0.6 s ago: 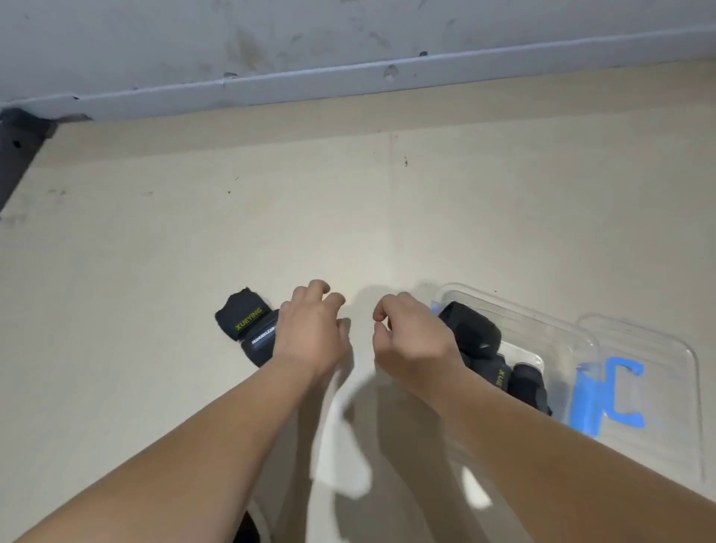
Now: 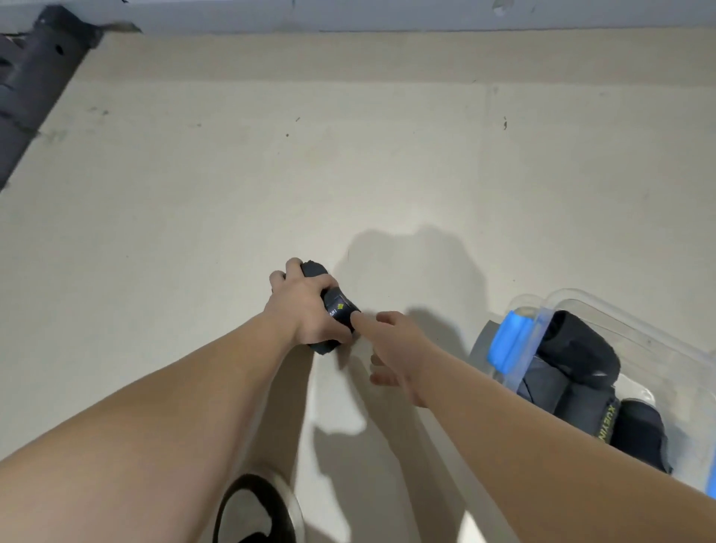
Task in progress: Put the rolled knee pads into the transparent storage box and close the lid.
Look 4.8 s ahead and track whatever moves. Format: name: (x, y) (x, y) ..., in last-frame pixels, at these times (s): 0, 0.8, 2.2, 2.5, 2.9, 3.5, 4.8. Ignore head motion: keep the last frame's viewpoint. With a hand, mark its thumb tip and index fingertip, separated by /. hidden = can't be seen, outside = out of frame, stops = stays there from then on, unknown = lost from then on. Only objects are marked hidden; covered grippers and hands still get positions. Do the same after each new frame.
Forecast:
pair of rolled black knee pads: (328, 307) (676, 420) (622, 399) stops
clear lid with blue handle: outside outside outside outside outside outside (625, 408)
left hand: (354, 336)/(342, 298) (639, 417)/(609, 354) (583, 417)/(601, 407) outside outside outside (549, 343)/(531, 308)
right hand: (352, 319)/(366, 323) (649, 389)/(599, 363) (666, 404)/(655, 406) outside outside outside outside

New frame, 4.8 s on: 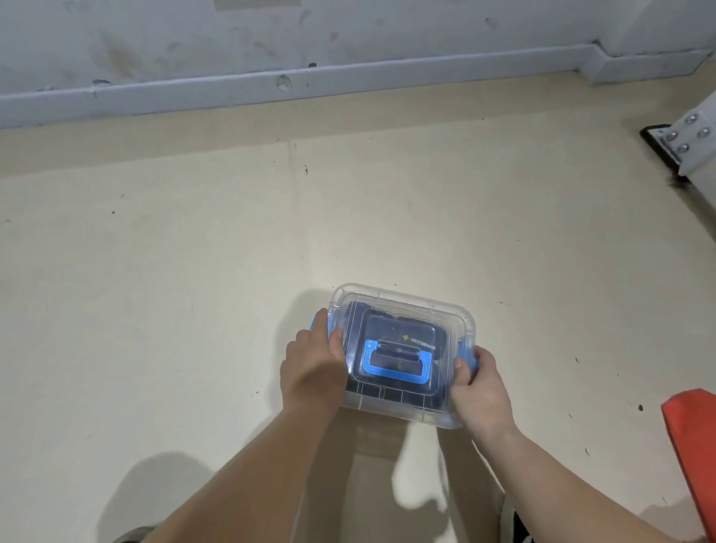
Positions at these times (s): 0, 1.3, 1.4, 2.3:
pair of rolled black knee pads: (394, 354) (395, 352) (414, 343) (524, 272)
clear lid with blue handle: (397, 355) (398, 350) (420, 342) (536, 265)
transparent storage box with blue latches: (395, 360) (397, 356) (417, 348) (528, 272)
left hand: (332, 327)/(323, 306) (335, 319)/(330, 337) (357, 313)/(358, 321) (468, 302)/(450, 281)
right hand: (458, 361)/(461, 353) (458, 357)/(458, 368) (472, 360)/(467, 374) (553, 301)/(546, 309)

